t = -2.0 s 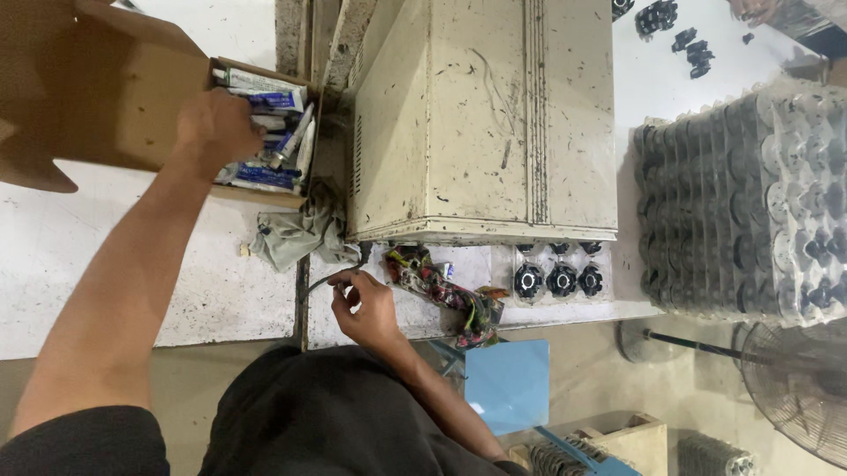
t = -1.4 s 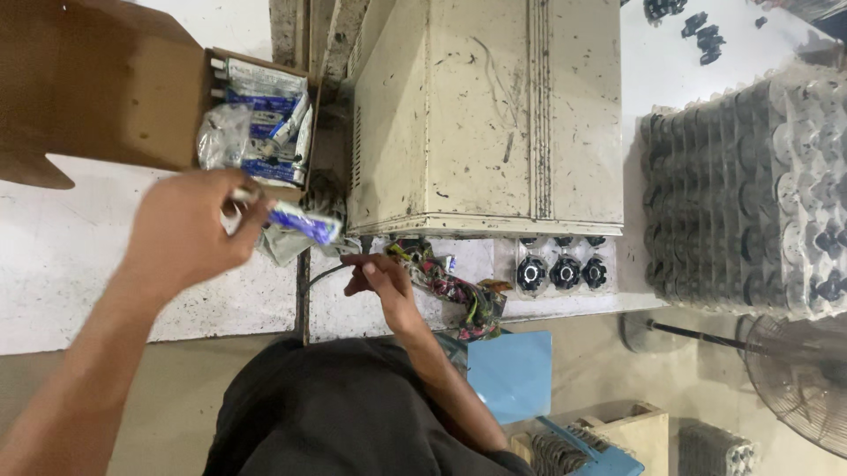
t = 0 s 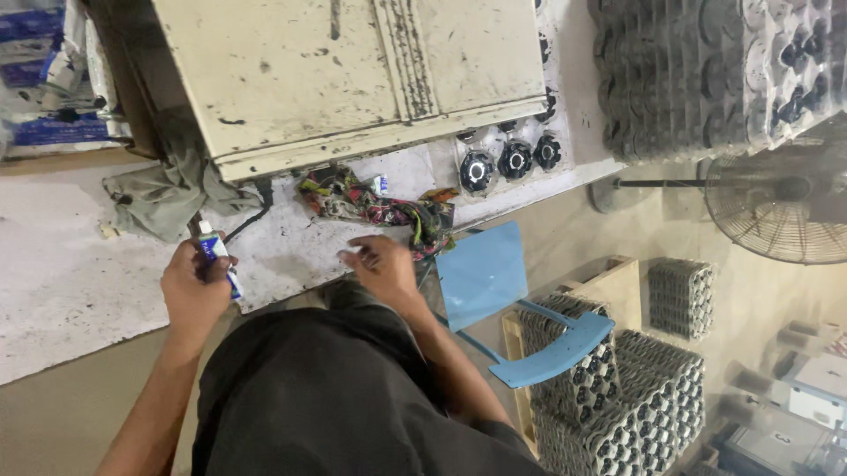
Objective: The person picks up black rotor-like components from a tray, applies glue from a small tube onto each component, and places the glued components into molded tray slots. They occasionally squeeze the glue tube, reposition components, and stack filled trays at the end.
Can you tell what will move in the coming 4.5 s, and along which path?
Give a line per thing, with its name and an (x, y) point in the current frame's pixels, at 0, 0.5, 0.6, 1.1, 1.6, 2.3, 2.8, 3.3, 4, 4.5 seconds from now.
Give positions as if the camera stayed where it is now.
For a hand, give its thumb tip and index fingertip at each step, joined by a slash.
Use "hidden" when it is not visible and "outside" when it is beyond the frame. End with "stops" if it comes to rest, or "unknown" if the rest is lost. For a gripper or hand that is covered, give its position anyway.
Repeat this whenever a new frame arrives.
full blue and white glue tube: (218, 262) (231, 257) (234, 254) (237, 249) (242, 244) (235, 253) stops
colorful floral rag: (381, 209) (383, 221) (406, 238) (321, 282) (353, 192) (343, 182) stops
small blade with taped grip: (109, 230) (109, 230) (109, 230) (109, 230) (109, 230) (154, 256) (343, 272) (329, 250) (320, 260) (320, 256)
left hand: (228, 260)/(220, 240) (252, 260)/(226, 247) (262, 261)/(234, 251) (293, 275)/(262, 269) (257, 253)/(242, 249) (156, 276)/(134, 264) (347, 283)/(329, 274) (309, 262)/(306, 256) (308, 264)/(306, 264) (307, 264)/(306, 263)
right hand: (343, 257)/(354, 244) (425, 243)/(433, 233) (431, 246)/(441, 231) (378, 284)/(393, 259) (374, 194)/(386, 180) (305, 251)/(303, 234) (343, 268)/(342, 264) (343, 243)/(337, 236) (325, 253)/(322, 250) (324, 252)/(322, 250)

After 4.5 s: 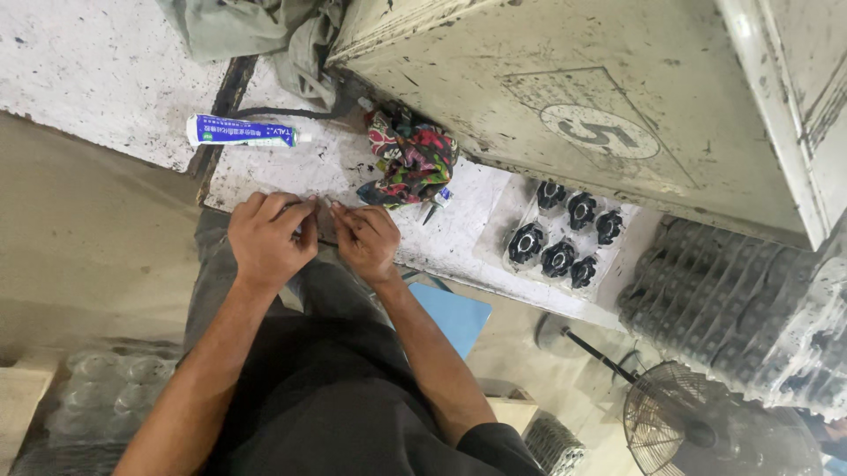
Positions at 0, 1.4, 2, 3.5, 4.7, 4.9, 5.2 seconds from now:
colorful floral rag: (410, 159) (410, 159) (409, 164) (445, 197) stops
small squeezed glue tube: (442, 196) (442, 196) hidden (470, 387) (520, 291) (503, 296) (475, 306)
small blade with taped grip: (322, 212) (315, 201) (345, 170) stops
left hand: (309, 210)/(311, 208) (297, 213)/(301, 195) (319, 244)/(286, 274) (545, 406)/(575, 391) (552, 291)/(536, 284) (533, 307)/(515, 293) (487, 316)/(468, 318)
right hand: (335, 211)/(338, 208) (345, 206)/(348, 192) (450, 223)/(445, 200) (554, 412)/(511, 390) (557, 303)/(554, 293) (531, 309)/(530, 300) (492, 323)/(496, 316)

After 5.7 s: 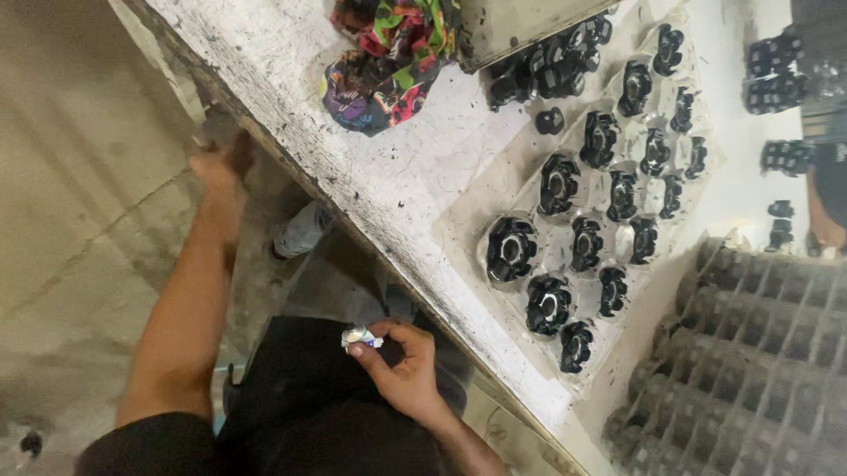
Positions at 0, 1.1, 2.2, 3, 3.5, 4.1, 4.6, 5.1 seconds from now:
small squeezed glue tube: (360, 340) (465, 339) (485, 351) (466, 423) (475, 375) (497, 370) (524, 411) (595, 435)
left hand: (195, 116)/(225, 113) (440, 325)/(437, 308) (488, 345)/(486, 290) (484, 416)/(479, 358) (343, 33)/outside (491, 312)/(479, 224) (534, 422)/(528, 376) (621, 339)/(650, 312)
right hand: (356, 348)/(366, 341) (469, 347)/(486, 334) (481, 354)/(470, 338) (482, 397)/(435, 398) (486, 379)/(473, 372) (483, 374)/(500, 366) (504, 409)/(504, 393) (592, 440)/(597, 435)

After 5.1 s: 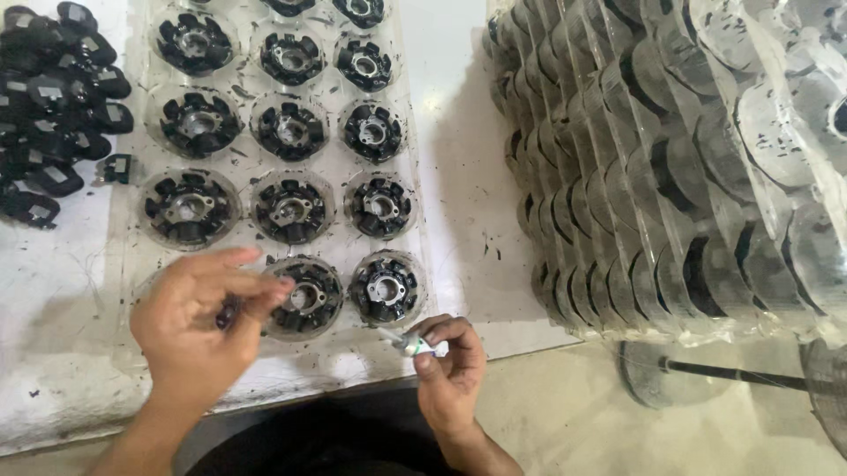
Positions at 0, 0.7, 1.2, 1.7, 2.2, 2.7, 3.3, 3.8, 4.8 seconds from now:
small squeezed glue tube: (422, 348) (448, 332) (435, 325) (427, 334) (352, 380) (335, 393) (341, 392) (342, 388) (355, 377)
black rotor component: (291, 130) (291, 130) (294, 130) (266, 250) (229, 344) (236, 360) (241, 352) (234, 347) (275, 337)
left hand: (275, 286)/(249, 248) (176, 46)/(166, 29) (292, 160)/(283, 144) (269, 305)/(247, 215) (175, 359)/(244, 302) (218, 382)/(268, 327) (216, 372)/(261, 320) (183, 351)/(241, 308) (219, 321)/(277, 291)
right hand: (417, 357)/(430, 343) (440, 336)/(457, 330) (431, 333)/(446, 323) (411, 337)/(435, 336) (346, 382)/(361, 385) (335, 389)/(340, 396) (346, 389)/(345, 393) (341, 383)/(347, 389) (346, 373)/(368, 376)

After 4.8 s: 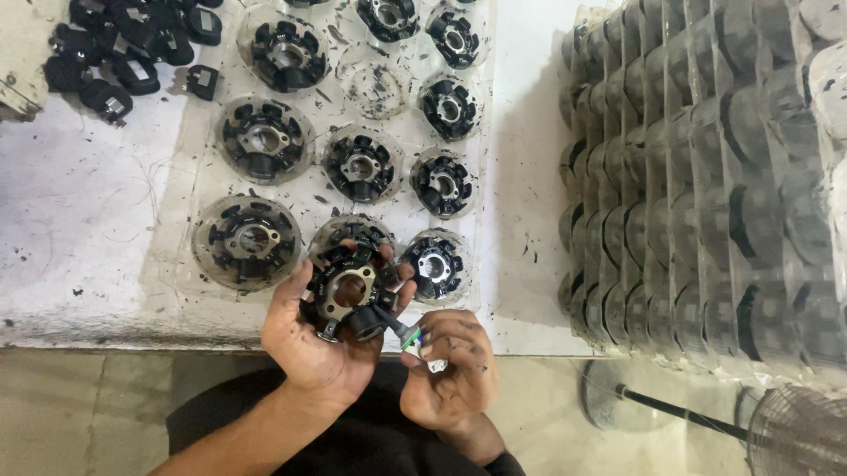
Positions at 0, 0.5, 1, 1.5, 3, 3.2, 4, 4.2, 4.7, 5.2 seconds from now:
small squeezed glue tube: (418, 345) (470, 329) (498, 308) (468, 284) (458, 287) (460, 288) (469, 308) (447, 303) (463, 303) (470, 296)
black rotor component: (349, 291) (335, 162) (384, 88) (373, 83) stops
black rotor component: outside outside outside outside outside outside (347, 90) outside outside outside
left hand: (299, 262)/(355, 245) (287, 127)/(332, 127) (376, 65)/(376, 60) outside outside (292, 16)/outside (320, 125)/(328, 94) (291, 15)/outside outside (408, 39)/(379, 14)
right hand: (407, 340)/(436, 347) (454, 328)/(480, 332) (487, 310)/(508, 311) (456, 290)/(482, 285) (447, 293)/(469, 286) (448, 294)/(468, 289) (456, 311)/(481, 309) (443, 311)/(462, 300) (452, 312)/(474, 301) (462, 307)/(492, 288)

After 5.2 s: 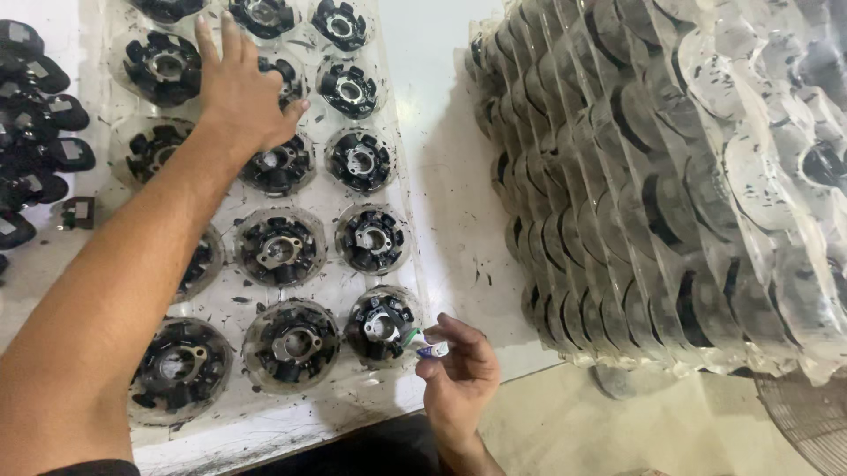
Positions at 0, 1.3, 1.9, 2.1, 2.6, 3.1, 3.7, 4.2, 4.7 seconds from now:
small squeezed glue tube: (425, 345) (367, 436) (372, 429) (384, 417) (388, 449) (382, 454) (379, 449) (442, 400) (459, 380)
black rotor component: (274, 82) (280, 403) (284, 391) (266, 394) (268, 450) (278, 449) (272, 422) hidden hidden
left hand: (302, 101)/(266, 83) (221, 374)/(274, 344) (225, 364)/(278, 330) (214, 380)/(259, 333) (292, 459)/(296, 399) (299, 452)/(311, 393) (252, 412)/(283, 360) unknown
right hand: (420, 359)/(445, 330) (367, 425)/(382, 436) (372, 420)/(386, 424) (374, 425)/(393, 421) (387, 445)/(401, 451) (382, 448)/(391, 456) (372, 444)/(393, 451) (433, 401)/(453, 398) (449, 384)/(470, 384)

